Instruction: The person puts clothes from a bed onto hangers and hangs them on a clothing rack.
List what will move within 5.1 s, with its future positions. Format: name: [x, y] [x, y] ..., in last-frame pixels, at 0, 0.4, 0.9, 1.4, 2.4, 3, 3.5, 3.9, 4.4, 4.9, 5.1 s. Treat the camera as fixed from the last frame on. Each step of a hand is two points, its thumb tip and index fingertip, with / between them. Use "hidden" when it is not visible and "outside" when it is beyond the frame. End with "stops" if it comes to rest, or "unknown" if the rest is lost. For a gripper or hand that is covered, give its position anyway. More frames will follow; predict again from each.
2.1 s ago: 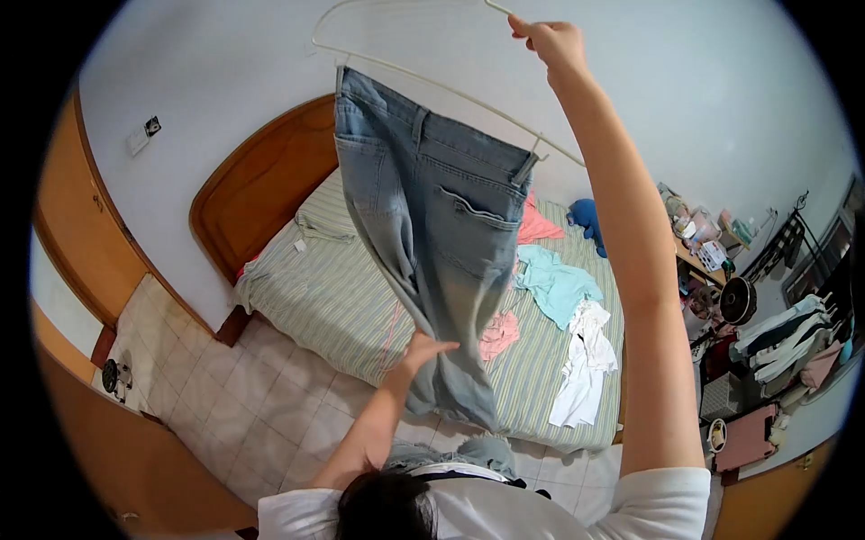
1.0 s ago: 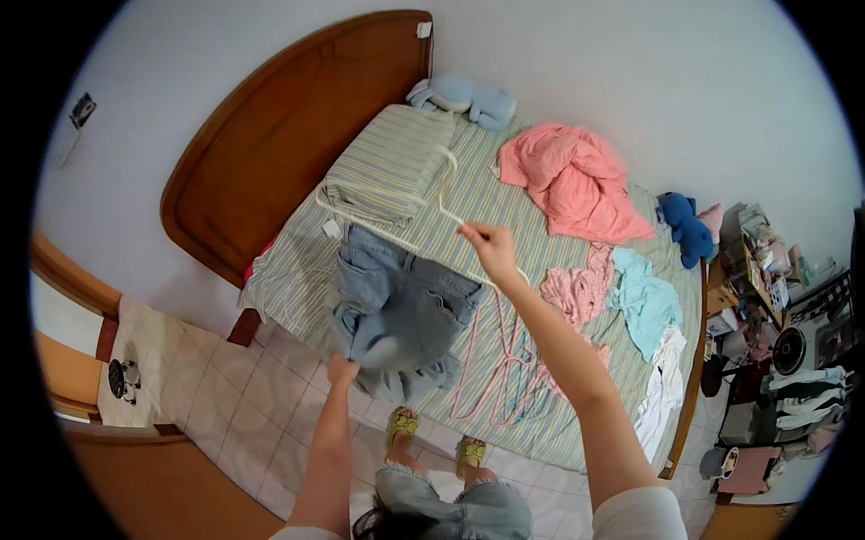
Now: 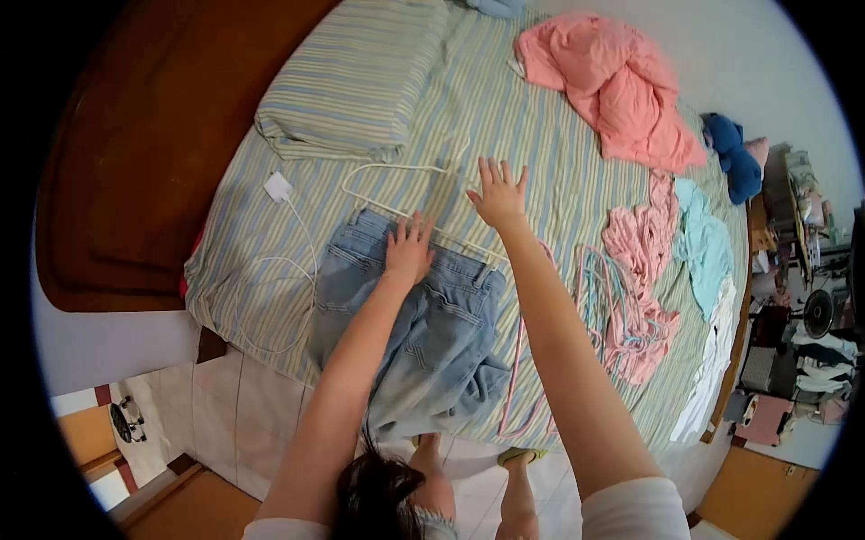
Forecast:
mint green shirt: [703, 243] [703, 243] [703, 243] [703, 243] [703, 243] [695, 361] [680, 375] [691, 380] [709, 380] [705, 401] [708, 399]
left hand: [430, 251]/[430, 219] [484, 277]/[483, 252] [623, 361]/[624, 348] [643, 390]/[643, 379] [674, 365]/[679, 355] [698, 364]/[702, 347] [684, 382]/[685, 369] [696, 371]/[693, 362] [689, 410]/[697, 380] [692, 381]/[687, 372] [707, 387]/[701, 382]
right hand: [478, 187]/[482, 161] [540, 286]/[545, 253] [635, 365]/[643, 340] [665, 389]/[671, 370] [704, 320]/[709, 305] [678, 443]/[675, 444] [704, 355]/[709, 342] [708, 385]/[708, 375] [711, 445]/[714, 441] [721, 458]/[725, 453] [731, 449]/[732, 443]

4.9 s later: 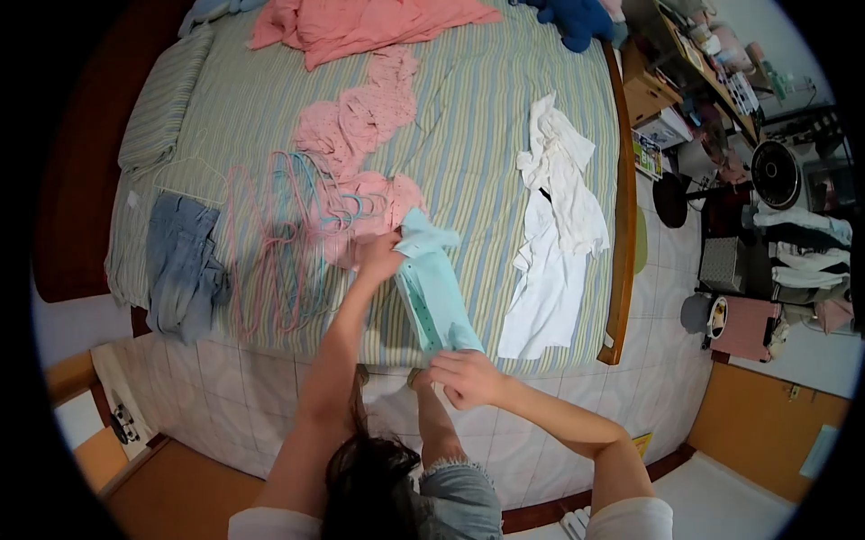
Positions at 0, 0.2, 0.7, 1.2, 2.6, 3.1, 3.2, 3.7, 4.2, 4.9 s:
mint green shirt: [432, 283] [386, 273] [367, 287] [357, 271] [416, 311] [388, 190] [367, 177] [322, 207] [489, 304] [437, 257]
left hand: [405, 255]/[400, 244] [345, 250]/[349, 245] [310, 298]/[317, 286] [303, 297]/[302, 296] [373, 353]/[423, 299] unknown
right hand: [447, 387]/[435, 377] [450, 370]/[427, 356] [416, 271]/[409, 262] [283, 245]/[286, 227] unknown

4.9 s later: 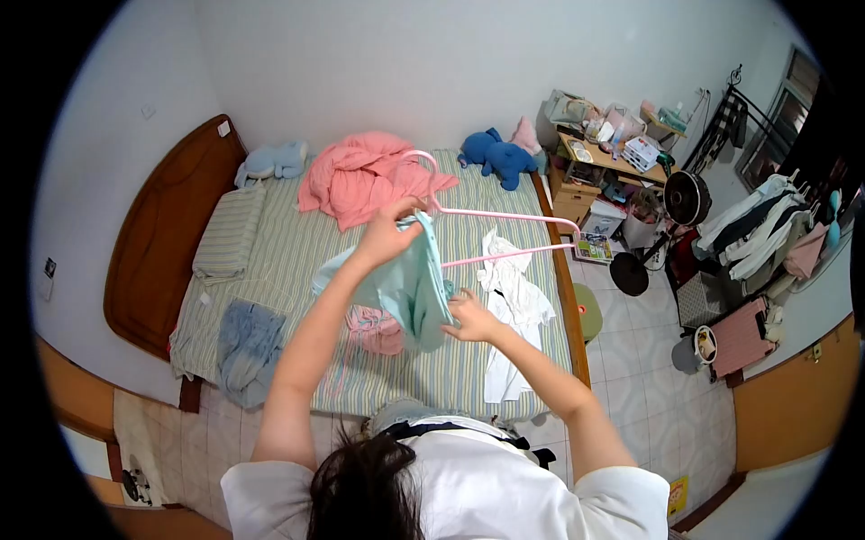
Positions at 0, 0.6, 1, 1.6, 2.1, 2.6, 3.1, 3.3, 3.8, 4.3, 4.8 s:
mint green shirt: [409, 283] [402, 291] [423, 292] [437, 317] [431, 318] [412, 305] [355, 315] [316, 321] [199, 306] [173, 316] [168, 337]
pink plastic hanger: [459, 232] [389, 235] [401, 248] [434, 239] [432, 248] [405, 237] [376, 253] [330, 269] [219, 266] [191, 284] [180, 281]
left hand: [421, 223]/[423, 211] [355, 244]/[355, 234] [374, 257]/[376, 246] [403, 244]/[410, 237] [397, 270]/[398, 251] [357, 256]/[345, 256] [326, 284]/[335, 260] [302, 295]/[310, 266] [202, 287]/[198, 281] [173, 303]/[168, 299] [153, 297]/[157, 293]
right hand: [445, 327]/[444, 314] [509, 270]/[512, 263] [523, 244]/[527, 240] [468, 247]/[470, 235] [471, 248]/[474, 243] [490, 253]/[502, 246] [427, 265]/[435, 268] [385, 274]/[393, 274] [267, 277]/[272, 270] [265, 292]/[264, 280] [254, 282]/[252, 274]

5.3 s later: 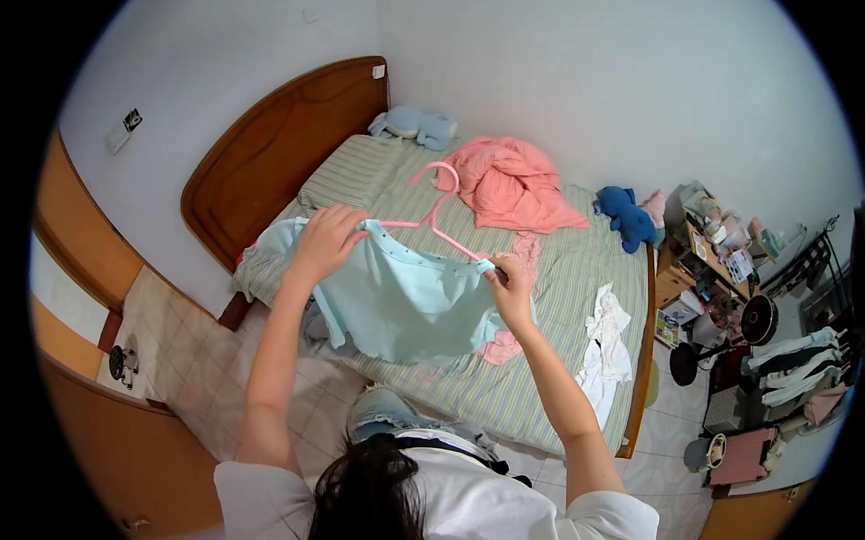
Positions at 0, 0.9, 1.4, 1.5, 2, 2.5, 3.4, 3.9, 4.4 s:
mint green shirt: [401, 297] [315, 258] [343, 260] [353, 265] [361, 281] stops
pink plastic hanger: [427, 225] [335, 220] [371, 222] [375, 226] [383, 238] stops
left hand: [361, 231]/[364, 220] [298, 212]/[305, 206] [339, 215]/[347, 211] [348, 219]/[352, 215] [363, 234]/[362, 228] [363, 235]/[364, 229] [469, 321]/[472, 321] [549, 363]/[552, 361] [572, 370]/[574, 370]
right hand: [486, 273]/[489, 263] [360, 248]/[365, 246] [390, 247]/[393, 241] [394, 247]/[396, 242] [401, 257]/[403, 253] [401, 259]/[402, 252] [475, 327]/[477, 321] [562, 367]/[564, 360] [602, 371]/[605, 363]

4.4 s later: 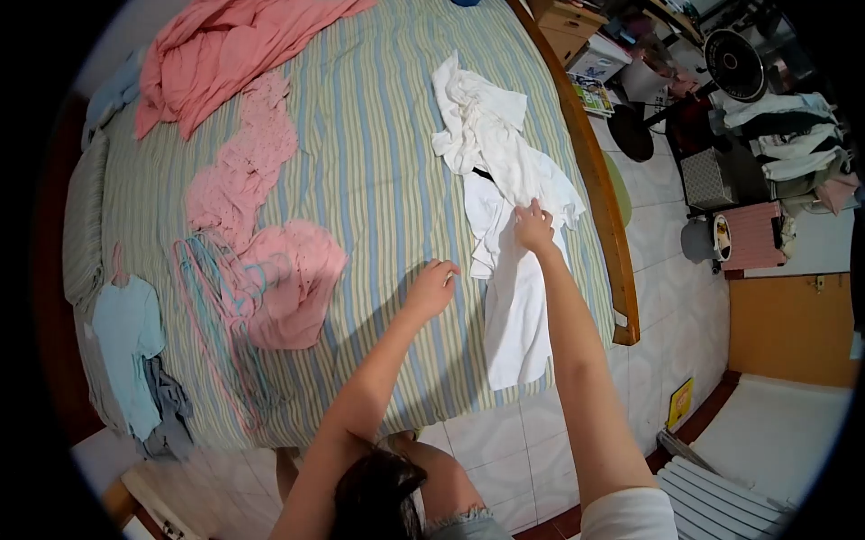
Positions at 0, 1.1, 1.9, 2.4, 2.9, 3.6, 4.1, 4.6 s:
white shirt with small logo: [496, 138] [396, 324] [388, 327] [383, 335] [385, 346] [250, 339] [64, 224] hidden
left hand: [451, 278]/[456, 274] [321, 389]/[320, 365] [331, 344]/[323, 333] [307, 342]/[297, 328] [296, 334]/[307, 307] unknown
right hand: [521, 228]/[519, 209] [374, 373]/[369, 373] [317, 419]/[319, 410] [388, 285]/[393, 253] [414, 304]/[414, 297] unknown

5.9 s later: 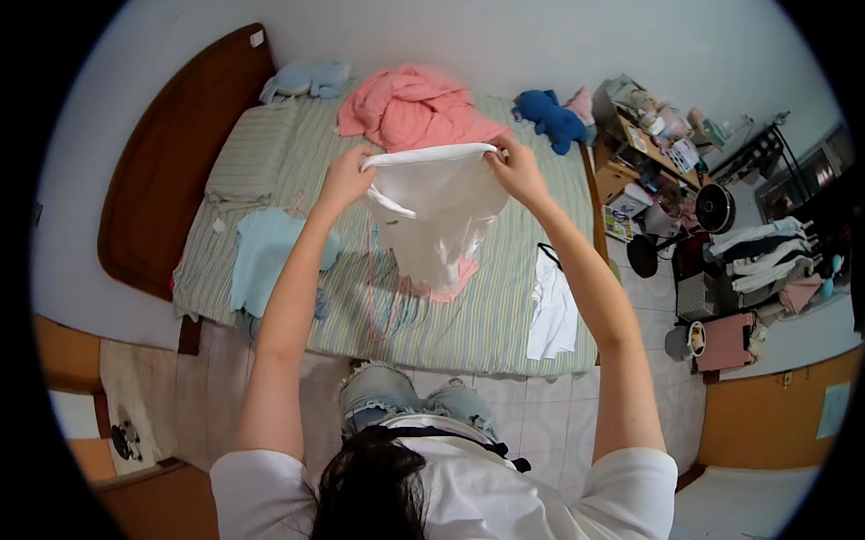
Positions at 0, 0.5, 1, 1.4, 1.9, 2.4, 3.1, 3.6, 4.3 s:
white shirt with small logo: [435, 213] [332, 222] [351, 257] [353, 257] [336, 227] [332, 196] [391, 155] [440, 139] [428, 164]
pink plastic hanger: [385, 283] [385, 283] [385, 283] [392, 273] [369, 233] [460, 169] [574, 154] [548, 132] [518, 159]
left hand: [370, 169]/[371, 156] [293, 208]/[287, 202] [330, 255]/[326, 248] [328, 257]/[330, 259] [319, 214]/[324, 214] [314, 137]/[321, 140] [399, 46]/[401, 56] [491, 54]/[488, 47] [553, 125]/[547, 114]
right hand: [489, 155]/[489, 149] [369, 194]/[369, 196] [396, 250]/[398, 247] [398, 291]/[399, 291] [379, 247]/[380, 252] [466, 164]/[471, 165] [622, 162]/[630, 158] [583, 134]/[587, 130] [540, 155]/[535, 162]

